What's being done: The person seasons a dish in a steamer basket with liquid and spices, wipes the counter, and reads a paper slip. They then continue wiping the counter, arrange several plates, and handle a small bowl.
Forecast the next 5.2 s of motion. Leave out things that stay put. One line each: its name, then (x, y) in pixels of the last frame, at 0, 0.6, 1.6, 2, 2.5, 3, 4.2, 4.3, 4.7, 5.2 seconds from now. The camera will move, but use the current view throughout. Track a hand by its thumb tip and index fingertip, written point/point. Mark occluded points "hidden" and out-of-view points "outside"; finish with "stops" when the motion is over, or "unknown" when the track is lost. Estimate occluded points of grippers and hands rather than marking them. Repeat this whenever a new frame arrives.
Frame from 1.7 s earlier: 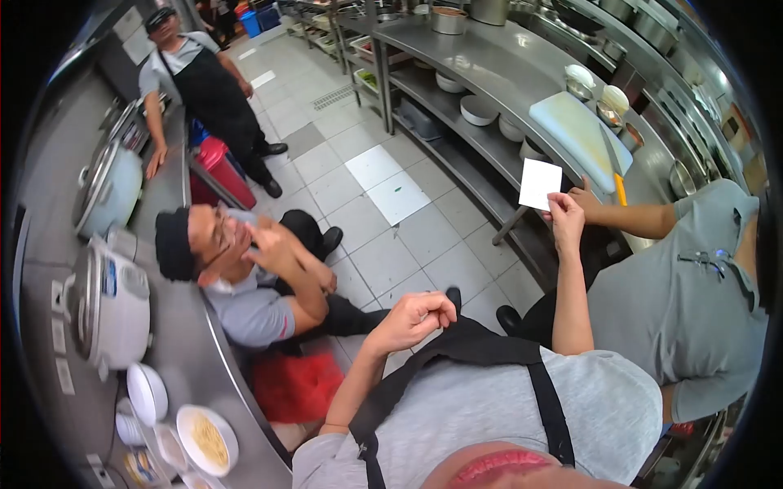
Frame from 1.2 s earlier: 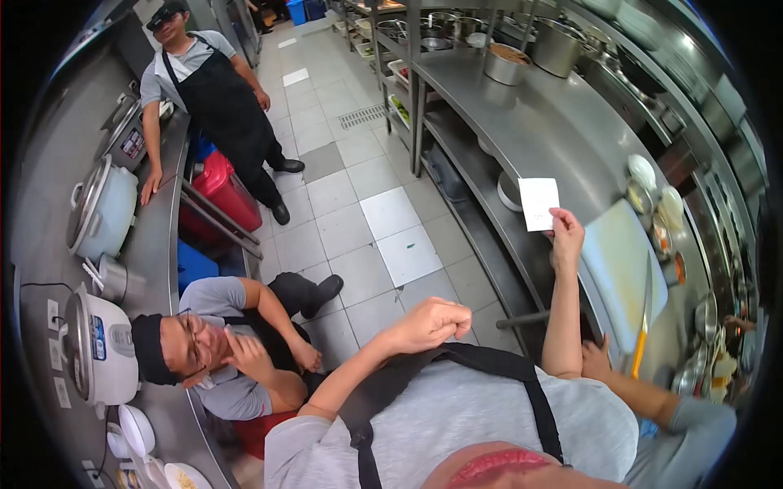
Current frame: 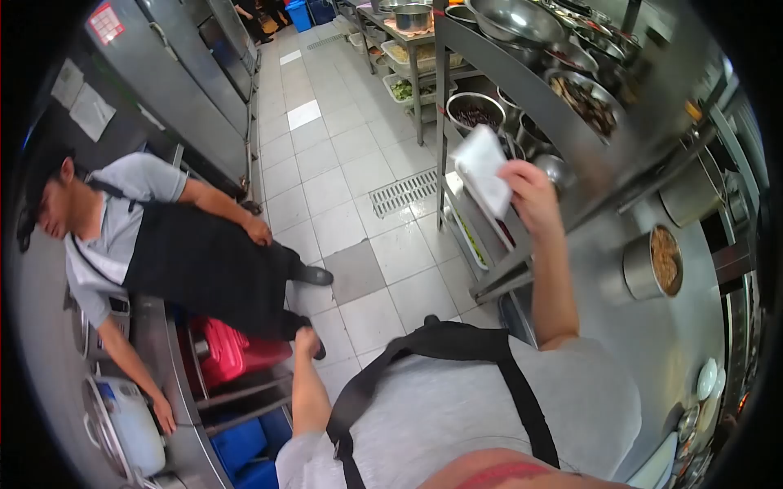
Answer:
white paper slip: (482, 171) (373, 24) outside hidden hidden hidden hidden hidden hidden hidden
left hand: (314, 325)/(316, 330) (297, 213)/(300, 216) (301, 104)/(301, 106) (328, 55)/(328, 56) (331, 59)/(331, 60) (344, 43)/(345, 43) (359, 46)/(358, 47) (366, 56)/(364, 58) (355, 100)/(351, 101) (401, 159)/(401, 159)
right hand: (505, 174)/(499, 171) (380, 32)/(379, 23) outside outside outside outside (284, 112)/(280, 116) (274, 108)/(270, 109) (275, 132)/(275, 136) (256, 163)/(258, 162)

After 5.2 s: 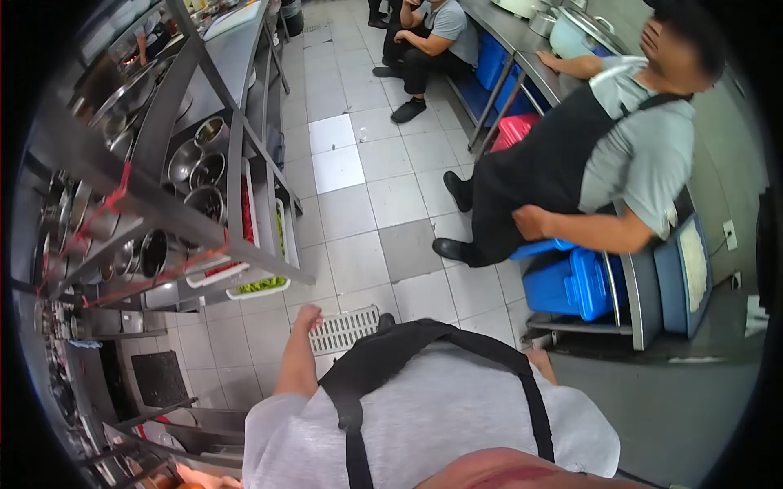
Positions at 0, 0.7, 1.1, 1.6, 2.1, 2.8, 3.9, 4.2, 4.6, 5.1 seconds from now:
left hand: (319, 305)/(320, 308) (288, 118)/(291, 119) (267, 58)/(271, 57) (298, 1)/(299, 1) outside outside outside outside outside outside
right hand: (523, 351)/(521, 354) (422, 114)/(423, 115) (393, 79)/(394, 81) (397, 59)/(397, 62) (366, 20)/(367, 23) (357, 17)/(359, 19) outside outside outside outside

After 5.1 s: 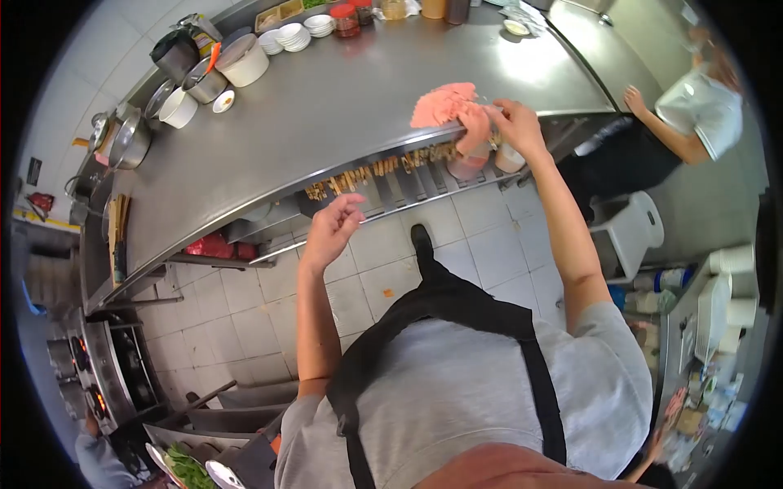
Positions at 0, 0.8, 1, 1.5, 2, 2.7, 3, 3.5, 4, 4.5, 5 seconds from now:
pink cloth: (450, 108) (324, 51) (328, 56) (356, 66) (359, 66) (359, 69) (357, 68) (357, 68) (360, 69) (358, 68) (353, 53)
small white dish with a speck: hidden (268, 33) (268, 33) (268, 33) (261, 9) (309, 76) stops
tall stack of small white dishes: (292, 38) (292, 38) (292, 38) (292, 38) (292, 38) (297, 37) (306, 42) (319, 53) (319, 47) (285, 49) (278, 46)
left hand: (354, 210)/(361, 197) (280, 94)/(279, 83) (271, 43)/(271, 34) (259, 28)/(260, 30) (248, 9)/(249, 10) (292, 25)/(280, 24) (311, 37)/(296, 28) (291, 38)/(279, 36) (325, 47)/(323, 29) (291, 53)/(290, 33) (318, 33)/(314, 29)
right hand: (489, 108)/(498, 104) (319, 52)/(322, 44) (324, 56)/(321, 48) (346, 68)/(340, 58) (351, 67)/(343, 58) (353, 70)/(345, 58) (351, 70)/(344, 58) (352, 69)/(344, 57) (354, 71)/(345, 58) (353, 70)/(345, 57) (350, 47)/(345, 38)

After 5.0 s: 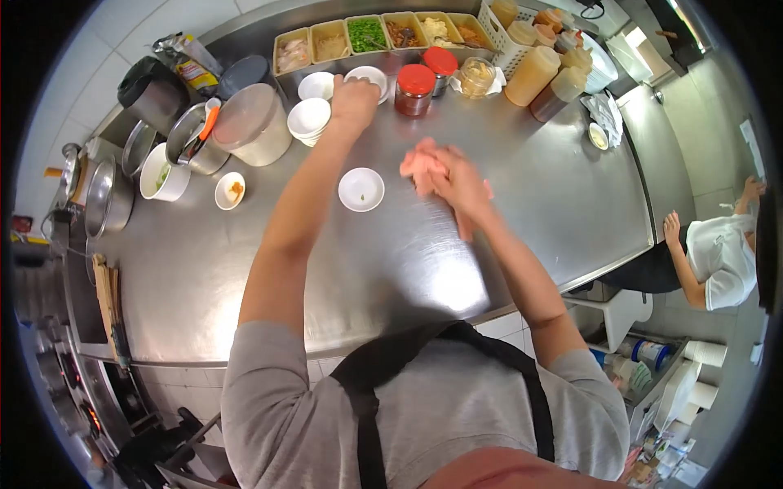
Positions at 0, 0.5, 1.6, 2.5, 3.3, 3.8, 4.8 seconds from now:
pink cloth: (428, 169) (393, 126) (382, 90) (500, 186) (436, 77) (461, 118) (440, 149)
stack of small white saucers: (368, 84) (359, 114) (360, 120) stops
red-lidded jar of red sauce: (414, 89) (414, 89) (349, 65) (389, 78) stops
red-lidded jar of dark sauce: (438, 71) (438, 71) (438, 71) hidden (432, 96) (435, 96) (441, 71)
left hand: (371, 100)/(366, 93) (363, 134)/(359, 123) (374, 72)/(331, 41) (455, 71)/(452, 45) (451, 115)/(457, 82) (447, 108)/(451, 73) (463, 94)/(464, 56)
right hand: (430, 167)/(425, 149) (393, 125)/(394, 110) (379, 95)/(376, 87) (507, 193)/(496, 185) (449, 81)/(437, 68) (470, 125)/(460, 115) (430, 150)/(419, 134)

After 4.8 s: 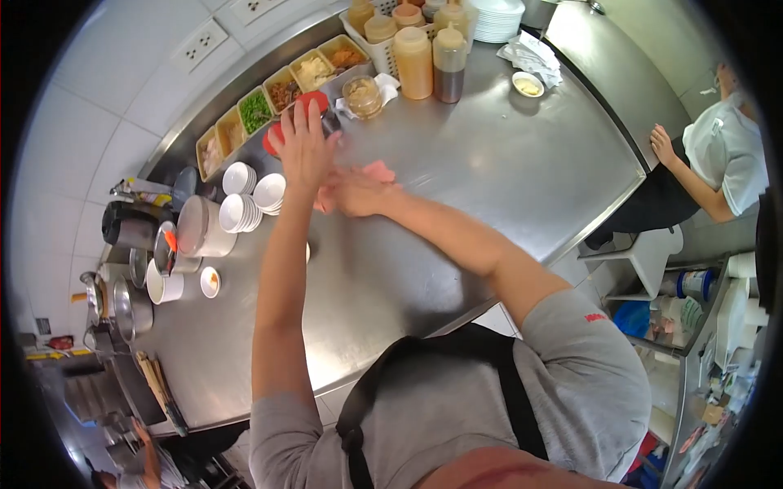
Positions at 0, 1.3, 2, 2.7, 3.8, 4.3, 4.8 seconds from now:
pink cloth: (349, 186) (386, 352) (501, 158) (489, 54) (485, 151) (410, 160) (515, 201)
small white dish with a speck: (307, 252) (307, 252) (307, 252) (307, 252) (307, 252) (307, 252) (292, 248)
left hand: (336, 130)/(313, 99) (302, 394)/(281, 373) (423, 284)/(413, 253) (473, 227)/(460, 195) (373, 84)/(334, 82) (381, 141)/(345, 129) (284, 260)/(276, 259)
right hand: (339, 192)/(325, 182) (393, 341)/(372, 341) (521, 169)/(516, 161) (466, 61)/(466, 61) (492, 169)/(487, 153) (437, 166)/(419, 167) (530, 196)/(513, 198)

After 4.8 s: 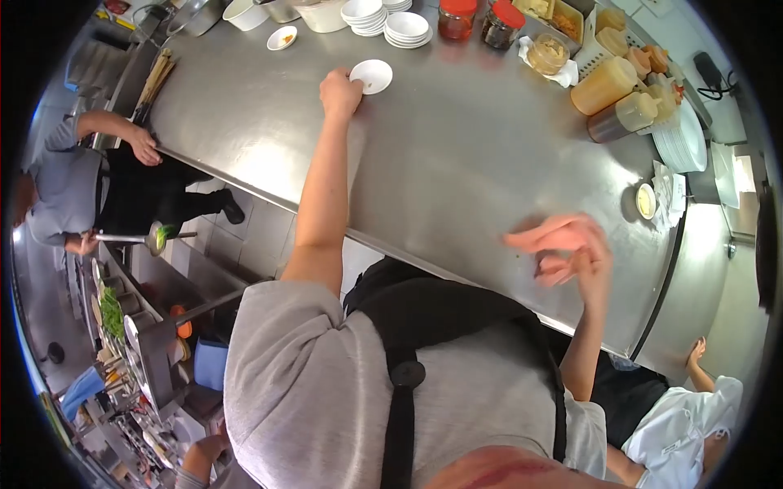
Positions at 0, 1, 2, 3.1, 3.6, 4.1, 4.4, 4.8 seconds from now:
pink cloth: (557, 242) (233, 94) (579, 249) (550, 288) (536, 273) (518, 230) (479, 216) (478, 213)
small white dish with a speck: (371, 77) (200, 183) (469, 117) (508, 120) (508, 120) hidden hidden hidden
small white dish with orange sauce: (281, 38) (281, 38) (281, 38) (286, 34) (494, 99) (515, 118) (502, 109) (502, 109)
left hand: (356, 77)/(351, 70) (187, 185)/(186, 175) (460, 108)/(464, 100) (301, 35)/(275, 28) (500, 119)/(505, 78) (510, 137)/(527, 95) outside (241, 22)/(232, 14)
right hand: (568, 253)/(558, 238) (234, 99)/(225, 101) (576, 246)/(592, 237) (539, 279)/(557, 267) (517, 266)/(540, 256) (502, 222)/(518, 209) (458, 220)/(474, 198) (456, 219)/(473, 197)

